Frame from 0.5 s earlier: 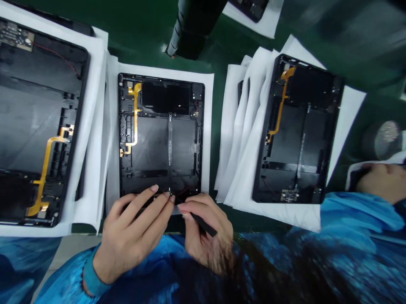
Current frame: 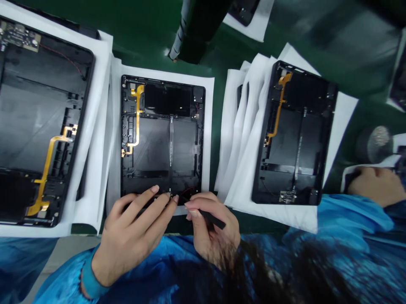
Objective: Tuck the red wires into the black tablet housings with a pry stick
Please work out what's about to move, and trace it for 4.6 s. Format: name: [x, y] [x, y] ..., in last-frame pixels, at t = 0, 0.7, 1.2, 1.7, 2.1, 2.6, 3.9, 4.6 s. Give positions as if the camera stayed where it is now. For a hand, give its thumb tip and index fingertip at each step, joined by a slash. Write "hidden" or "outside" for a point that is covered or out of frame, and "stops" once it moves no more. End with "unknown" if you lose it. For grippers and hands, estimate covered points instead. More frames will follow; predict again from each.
black pry stick: [209, 217] [210, 217] [209, 212] [216, 201] [223, 199] [222, 206] [224, 205] [222, 218]
left hand: [167, 222]/[171, 205] [168, 221]/[177, 203] [170, 217]/[176, 198] [172, 213]/[179, 197] [174, 210]/[184, 191] [174, 209]/[186, 188] [167, 206]/[187, 186] [166, 204]/[186, 186]
right hand: [192, 209]/[184, 207] [193, 210]/[185, 206] [192, 205]/[185, 202] [200, 194]/[194, 194] [207, 191]/[201, 191] [204, 198]/[199, 194] [208, 196]/[203, 193] [206, 206]/[203, 198]

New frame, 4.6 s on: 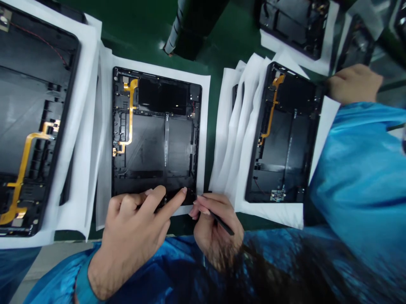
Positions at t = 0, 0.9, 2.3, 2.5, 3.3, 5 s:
black pry stick: [217, 219] [217, 210] [211, 222] [208, 224] [212, 226] [206, 222]
left hand: [160, 205]/[180, 187] [162, 202]/[184, 186] [168, 207]/[183, 186] [169, 205]/[185, 184] [170, 208]/[181, 183] [165, 211]/[180, 190]
right hand: [201, 207]/[198, 199] [202, 199]/[196, 195] [193, 207]/[192, 198] [193, 208]/[190, 199] [193, 210]/[193, 199] [190, 210]/[188, 200]

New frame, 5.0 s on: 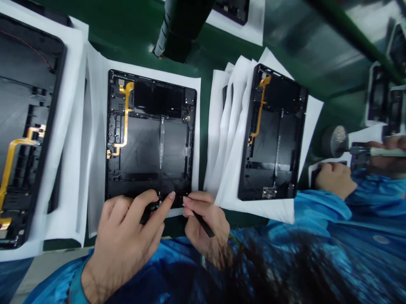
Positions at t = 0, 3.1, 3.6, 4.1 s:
black pry stick: [201, 222] hidden [199, 208] [206, 205]
left hand: [160, 213]/[174, 192] [145, 220]/[158, 204] unknown

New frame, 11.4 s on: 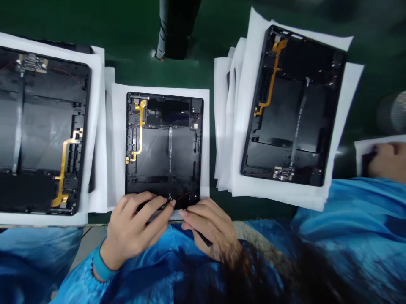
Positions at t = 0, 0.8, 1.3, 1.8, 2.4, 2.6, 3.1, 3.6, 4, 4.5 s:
black pry stick: [200, 234] [198, 231] [199, 229] [199, 226] [204, 225] [211, 223] [207, 222] [217, 219] [210, 222] [210, 221]
left hand: [163, 213]/[172, 204] [165, 212]/[171, 205] [164, 212]/[171, 206] [165, 213]/[173, 205] [167, 212]/[175, 201] [168, 210]/[177, 199] [169, 208]/[180, 198] [168, 207]/[181, 198] [171, 208]/[181, 196] [172, 209]/[182, 196]
right hand: [184, 218]/[179, 213] [184, 217]/[177, 211] [186, 218]/[176, 210] [185, 217]/[178, 211] [191, 214]/[181, 211] [195, 212]/[186, 208] [193, 211]/[185, 204] [201, 205]/[194, 201] [195, 210]/[187, 206] [194, 209]/[187, 205]

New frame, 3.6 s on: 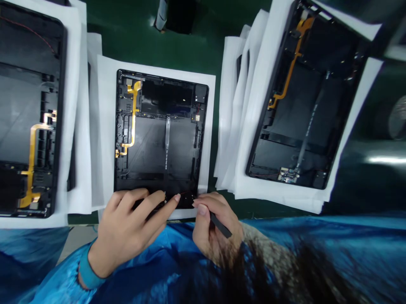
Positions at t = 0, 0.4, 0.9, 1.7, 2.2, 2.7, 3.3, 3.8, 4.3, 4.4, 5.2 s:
black pry stick: [216, 222] [208, 226] [209, 224] [210, 220] [211, 221] [211, 222] [209, 223] [207, 223] [200, 228] [199, 228] [197, 226]
left hand: [162, 208]/[177, 197] [165, 208]/[177, 196] [166, 210]/[178, 196] [167, 209]/[176, 196] [166, 221]/[171, 195] [168, 219]/[170, 194] [170, 209]/[178, 192] [169, 209]/[177, 192] [158, 221]/[164, 203] [159, 222]/[164, 202] [160, 218]/[164, 202]
right hand: [198, 206]/[192, 203] [191, 211]/[183, 208] [191, 210]/[184, 206] [192, 207]/[186, 200] [193, 208]/[187, 201] [192, 208]/[186, 201] [192, 208]/[186, 201] [188, 207]/[185, 199] [182, 213]/[174, 210] [181, 213]/[174, 211] [179, 212]/[172, 210]

